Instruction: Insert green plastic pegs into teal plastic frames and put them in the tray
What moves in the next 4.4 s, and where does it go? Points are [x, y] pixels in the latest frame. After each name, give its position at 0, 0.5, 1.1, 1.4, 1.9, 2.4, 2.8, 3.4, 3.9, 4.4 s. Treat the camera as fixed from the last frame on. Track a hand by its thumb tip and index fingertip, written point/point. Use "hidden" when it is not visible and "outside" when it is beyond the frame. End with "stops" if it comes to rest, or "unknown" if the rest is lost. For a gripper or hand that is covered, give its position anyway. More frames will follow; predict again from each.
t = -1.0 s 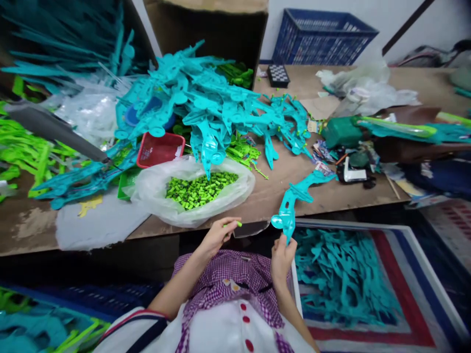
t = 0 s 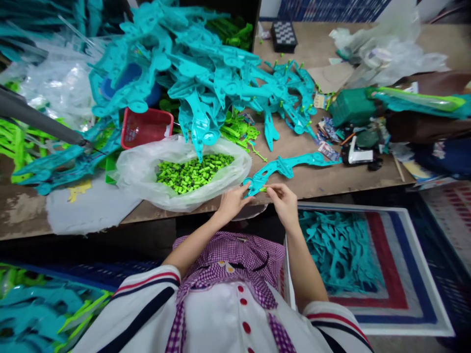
teal plastic frame: [286, 166] [287, 164] [286, 166] [287, 165] [287, 165] [289, 168] [289, 168] [292, 166] [276, 177] [275, 177]
green plastic peg: hidden hidden hidden hidden hidden hidden [251, 189] [336, 172] [322, 172] [318, 176]
right hand: [271, 188]/[270, 187] [267, 180]/[269, 183] [258, 186]/[257, 185] [257, 188]/[255, 189] [255, 189]/[253, 190] [260, 186]/[259, 178] [252, 196]/[247, 192] [337, 172]/[333, 169] [323, 171]/[319, 170] [318, 177]/[316, 175]

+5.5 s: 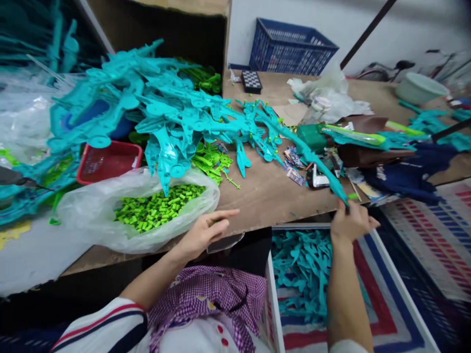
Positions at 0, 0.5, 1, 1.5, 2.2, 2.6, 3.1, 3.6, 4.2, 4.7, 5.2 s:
teal plastic frame: [312, 159] [281, 133] stops
teal plastic frame: [240, 149] [240, 148] [251, 156] [285, 209] [270, 219] [255, 221] [255, 224] [257, 213] [257, 212] [247, 218] [254, 216]
handful of green pegs: hidden [192, 263] [196, 267] [219, 225] hidden hidden hidden hidden hidden hidden hidden
green plastic peg: hidden hidden hidden hidden hidden [234, 164] [236, 196] [215, 219] hidden hidden hidden
left hand: [228, 226]/[236, 216] [210, 253]/[214, 246] [211, 253]/[216, 249] [225, 215]/[233, 213] [227, 233]/[228, 224] [214, 229]/[214, 223] [214, 231]/[211, 229] [215, 232]/[214, 227] [214, 231]/[214, 227] [213, 232]/[212, 227] [206, 233]/[207, 232]
right hand: [340, 203]/[342, 200] [245, 158]/[253, 149] [249, 180]/[260, 171] [292, 251]/[306, 243] [304, 215]/[299, 210] [231, 165]/[231, 167] [231, 192]/[232, 185] [214, 220]/[213, 218] [210, 224]/[209, 216] [235, 155]/[231, 153] [238, 155]/[238, 154]

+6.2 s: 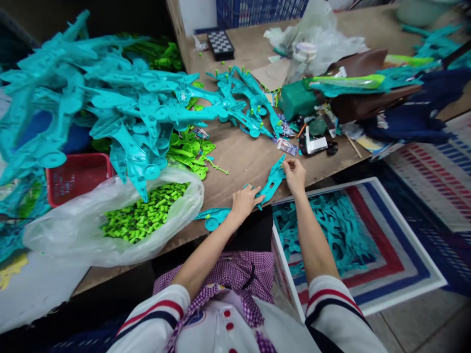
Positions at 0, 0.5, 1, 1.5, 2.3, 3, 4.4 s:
teal plastic frame: [255, 201] [253, 200] [252, 199] [253, 196] [268, 109] [264, 103] [264, 103]
teal plastic frame: hidden hidden hidden hidden [177, 116] [141, 111] [121, 139]
handful of green pegs: hidden hidden hidden hidden hidden [168, 279] [124, 159]
left hand: [262, 197]/[259, 189] [263, 197]/[260, 188] [263, 197]/[260, 189] [262, 196]/[259, 191] [207, 234]/[215, 231] [178, 256]/[187, 251] [122, 127]/[133, 141]
right hand: [283, 161]/[284, 162] [283, 161]/[285, 163] [279, 162]/[282, 163] [276, 166]/[276, 161] [309, 167]/[310, 154] [158, 81]/[168, 98] [210, 176]/[220, 173]

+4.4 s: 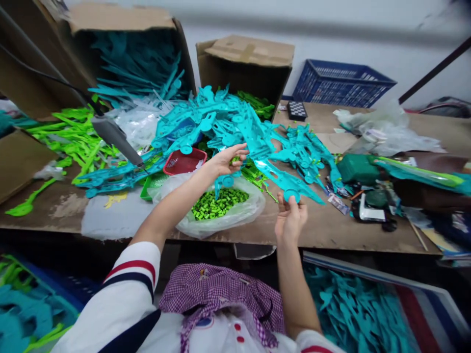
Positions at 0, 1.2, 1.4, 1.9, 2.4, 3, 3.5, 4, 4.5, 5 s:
teal plastic frame: [258, 152] [309, 232] [311, 234] [312, 231] [311, 231] [309, 229] [309, 229] [302, 226] [300, 223] [293, 226]
handful of green pegs: [235, 161] [219, 272] [226, 256] hidden hidden hidden hidden [254, 233] hidden hidden
green plastic peg: hidden hidden [231, 250] [280, 219] [278, 222] [266, 222] [264, 222] [262, 221] [262, 221] hidden
green plastic peg: hidden hidden hidden hidden hidden hidden hidden [255, 233] [326, 222] [328, 211]
left hand: [247, 144]/[247, 153] [227, 260]/[229, 261] [234, 240]/[234, 247] [281, 216]/[278, 224] [266, 231]/[267, 217] [266, 230]/[266, 218] [263, 225]/[262, 216] [250, 216]/[262, 219] [302, 241]/[309, 231] [282, 238]/[291, 232]
right hand: [290, 194]/[293, 196] [349, 222]/[352, 226] [332, 227]/[334, 223] [286, 224]/[285, 218] [279, 221]/[275, 218] [270, 225]/[265, 223] [267, 223]/[262, 218] [257, 239]/[252, 232] [332, 223]/[331, 217] [329, 211]/[328, 210]

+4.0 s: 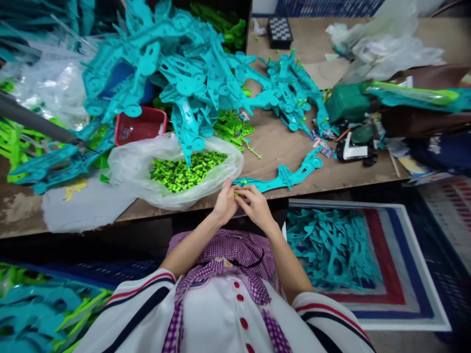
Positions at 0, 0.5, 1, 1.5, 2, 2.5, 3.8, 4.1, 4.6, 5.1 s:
teal plastic frame: [284, 177] [283, 175] [276, 180] [273, 182] [271, 182] [274, 183] [314, 92] stops
teal plastic frame: hidden hidden hidden hidden hidden hidden [221, 71] [233, 35] [279, 175] [261, 175]
green plastic peg: [237, 194] [308, 168] [312, 157] [307, 157] [308, 158] [309, 159] hidden hidden hidden hidden
left hand: [229, 178]/[243, 179] [286, 192]/[292, 181] [267, 194]/[275, 186] [267, 193]/[275, 187] [266, 193]/[274, 185] [264, 195]/[274, 188] [205, 211]/[213, 204] [199, 212]/[204, 203] [276, 181]/[281, 172] [200, 184]/[201, 173]
right hand: [238, 200]/[233, 194] [314, 169]/[313, 163] [313, 157]/[312, 157] [307, 158]/[304, 156] [302, 159]/[300, 158] [315, 163]/[317, 152] [230, 99]/[238, 77] [245, 107]/[245, 94] [253, 213]/[266, 195] [232, 197]/[234, 185]

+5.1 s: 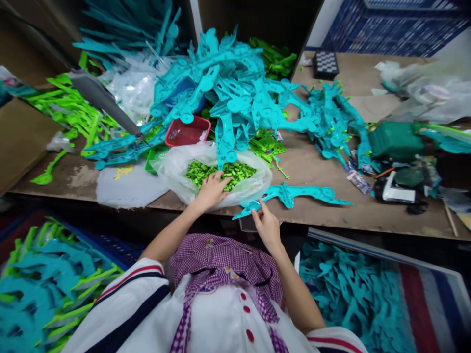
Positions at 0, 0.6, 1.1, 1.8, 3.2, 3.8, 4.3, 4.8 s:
teal plastic frame: [286, 194] [286, 195] [286, 195] [286, 195] [290, 183] [289, 183] [289, 182] [287, 197]
handful of green pegs: hidden [215, 179] [210, 184] [238, 219] [247, 199] [246, 199] [246, 199] [235, 208]
green plastic peg: hidden hidden hidden [260, 198] [257, 207] [260, 206] [257, 207] [248, 204]
left hand: [225, 190]/[228, 180] [221, 179]/[221, 175] [218, 184]/[219, 179] [246, 210]/[250, 205] [248, 203]/[255, 200] [249, 203]/[255, 200] [248, 203]/[254, 200] [245, 195]/[243, 193]
right hand: [253, 210]/[257, 198] [255, 172]/[250, 163] [216, 181]/[218, 183] [260, 198]/[259, 196] [257, 208]/[253, 206] [261, 207]/[259, 204] [258, 211]/[254, 208] [249, 203]/[250, 194]

